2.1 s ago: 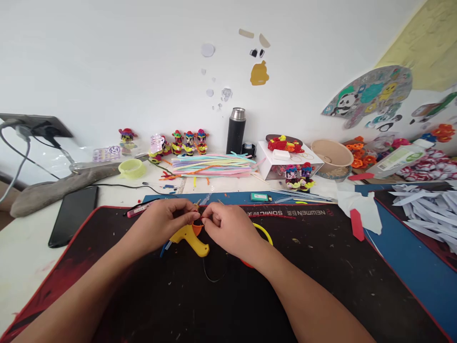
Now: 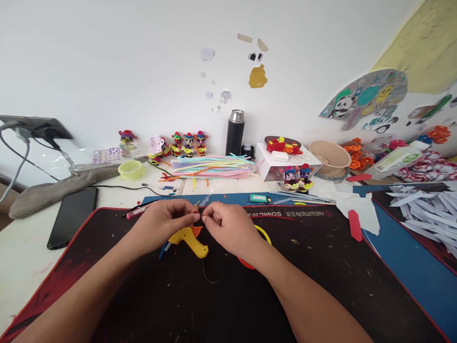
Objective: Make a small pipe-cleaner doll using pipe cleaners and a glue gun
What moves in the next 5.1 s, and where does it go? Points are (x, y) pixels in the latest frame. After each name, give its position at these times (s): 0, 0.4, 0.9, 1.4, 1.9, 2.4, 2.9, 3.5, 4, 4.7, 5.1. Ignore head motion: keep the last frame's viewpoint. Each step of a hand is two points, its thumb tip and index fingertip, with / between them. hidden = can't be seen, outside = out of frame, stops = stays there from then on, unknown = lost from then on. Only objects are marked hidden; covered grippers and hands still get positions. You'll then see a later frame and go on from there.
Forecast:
small red pipe-cleaner piece: (201, 216) (199, 209) (200, 209) (198, 216) (199, 212) (200, 214) (200, 209) (200, 207) (199, 204) (201, 205) (198, 207)
left hand: (204, 216)/(197, 222) (203, 208)/(193, 217) (203, 212)/(194, 220) (204, 218)/(193, 224) (204, 213)/(195, 219) (206, 216)/(196, 223) (205, 211)/(195, 219) (200, 205)/(195, 217) (200, 202)/(191, 214) (198, 202)/(197, 210) (201, 205)/(194, 214)
right hand: (205, 218)/(203, 223) (203, 212)/(203, 213) (204, 211)/(203, 214) (205, 219)/(202, 223) (202, 211)/(201, 213) (204, 215)/(203, 220) (203, 208)/(202, 213) (206, 206)/(207, 212) (204, 204)/(204, 207) (204, 208)/(206, 212) (202, 210)/(202, 211)

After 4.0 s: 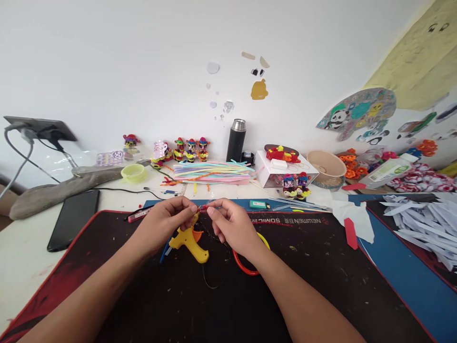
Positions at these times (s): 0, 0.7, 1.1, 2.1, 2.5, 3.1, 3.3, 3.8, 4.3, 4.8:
small red pipe-cleaner piece: (202, 209) (203, 210) (201, 212) (201, 210) (201, 215) (202, 217) (204, 216) (202, 210) (171, 183) (167, 183)
left hand: (203, 207)/(194, 219) (201, 207)/(199, 215) (204, 210)/(196, 218) (206, 213)/(201, 216) (205, 211)/(198, 217) (209, 219)/(202, 225) (210, 223)/(203, 227) (205, 213)/(198, 221) (179, 186)/(173, 196) (174, 185)/(170, 195)
right hand: (207, 209)/(206, 212) (206, 213)/(208, 217) (204, 214)/(204, 216) (202, 214)/(204, 222) (205, 210)/(206, 217) (204, 214)/(205, 218) (206, 213)/(207, 218) (207, 209)/(210, 214) (205, 207)/(212, 224) (188, 250)/(193, 248)

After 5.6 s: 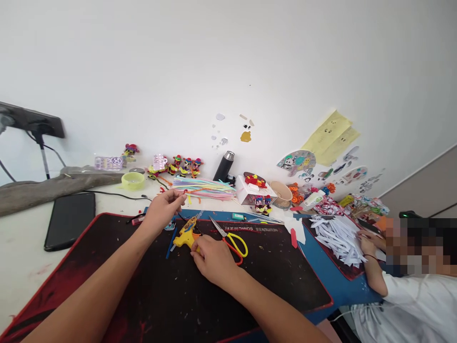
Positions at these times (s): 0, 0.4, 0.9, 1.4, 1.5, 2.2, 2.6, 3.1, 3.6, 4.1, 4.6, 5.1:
small red pipe-cleaner piece: (185, 192) (182, 191) (185, 192) (186, 190) (185, 190) (183, 189) (183, 190) (185, 193) (186, 194) (181, 189) (150, 174) (141, 172)
left hand: (190, 195)/(184, 201) (188, 193)/(182, 199) (190, 195)/(184, 201) (190, 194)/(183, 200) (190, 194)/(183, 200) (189, 192)/(181, 198) (191, 192)/(182, 199) (191, 196)/(183, 201) (193, 198)/(183, 203) (186, 193)/(178, 198) (153, 178)/(150, 182) (145, 175)/(142, 179)
right hand: (194, 254)/(192, 252) (199, 245)/(198, 243) (193, 279)/(191, 276) (194, 269)/(191, 268) (195, 267)/(192, 268) (191, 276)/(189, 277) (186, 279)/(185, 279) (191, 261)/(188, 263) (227, 245)/(224, 248) (234, 223)/(232, 226) (182, 255)/(183, 253) (143, 223)/(147, 218)

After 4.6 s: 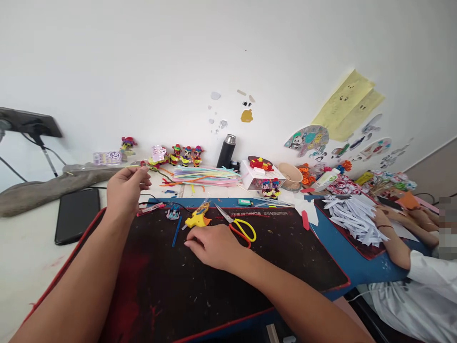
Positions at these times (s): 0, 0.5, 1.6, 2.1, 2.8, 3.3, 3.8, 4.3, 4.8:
small red pipe-cleaner piece: (145, 165) (135, 164) (186, 185) (186, 181) (197, 188) (201, 190) (201, 194) (202, 199) (202, 200)
pink lighter: (150, 209) (141, 211) (195, 202) (197, 194) (211, 195) (216, 192) (210, 201) (206, 207) (208, 209)
left hand: (149, 168)/(146, 173) (140, 166)/(137, 171) (192, 189)/(187, 194) (191, 185)/(187, 190) (202, 193)/(195, 200) (207, 195)/(198, 202) (206, 197)/(197, 205) (206, 203)/(197, 209) (207, 205)/(196, 210)
right hand: (186, 243)/(188, 241) (146, 214)/(150, 209) (199, 201)/(204, 199) (191, 204)/(196, 202) (202, 203)/(205, 202) (210, 194)/(206, 205) (205, 201)/(206, 212) (196, 210)/(203, 222) (196, 214)/(206, 222)

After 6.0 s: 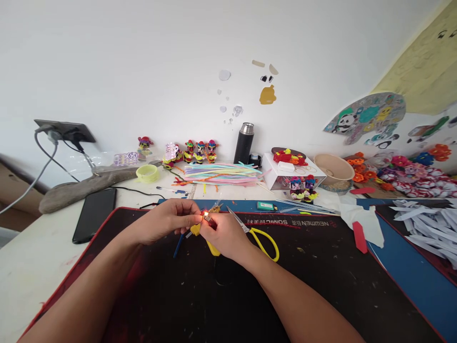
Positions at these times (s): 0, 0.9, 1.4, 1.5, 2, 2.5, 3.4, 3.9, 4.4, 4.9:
small red pipe-cleaner piece: (204, 213) (199, 215) (197, 234) (198, 218) (156, 196) (160, 214) (170, 221) (167, 212) (164, 203) (207, 195)
pink lighter: (211, 221) (212, 212) (217, 208) (215, 209) (219, 202) (218, 206) (218, 205) (216, 207) (216, 207) (224, 197)
left hand: (206, 220)/(198, 226) (199, 221)/(191, 228) (199, 236)/(187, 240) (199, 222)/(190, 228) (160, 200)/(145, 217) (161, 214)/(151, 220) (169, 219)/(164, 222) (174, 220)/(169, 223) (167, 202)/(161, 211) (207, 192)/(201, 199)
right hand: (200, 224)/(211, 234) (203, 212)/(214, 225) (206, 205)/(218, 221) (207, 204)/(219, 220) (211, 202)/(221, 218) (210, 204)/(219, 220) (209, 203)/(221, 219) (206, 205)/(221, 221) (206, 205)/(221, 221) (218, 195)/(222, 211)

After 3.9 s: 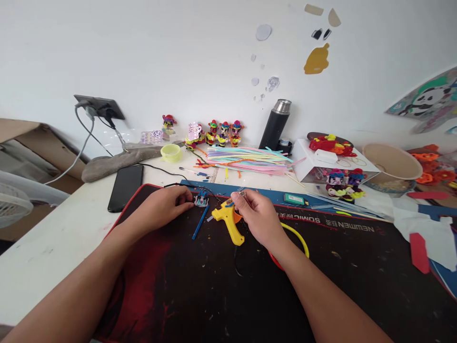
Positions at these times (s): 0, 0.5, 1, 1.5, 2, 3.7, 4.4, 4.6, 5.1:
small red pipe-cleaner piece: (190, 194) (187, 184) (234, 181) (230, 185) (234, 192) (229, 184) (210, 165) (213, 167) (231, 189)
pink lighter: (241, 195) (242, 195) (252, 185) (251, 187) (250, 189) hidden (253, 187) stops
left hand: (196, 203)/(191, 204) (191, 184)/(184, 192) (235, 178)/(226, 185) (234, 184)/(225, 189) (236, 190)/(229, 196) (230, 184)/(221, 193) (212, 168)/(205, 177) (216, 171)/(208, 180) (234, 190)/(225, 197)
right hand: (232, 192)/(245, 211) (232, 192)/(246, 211) (247, 182)/(248, 200) (240, 186)/(247, 199) (237, 189)/(238, 196) unknown

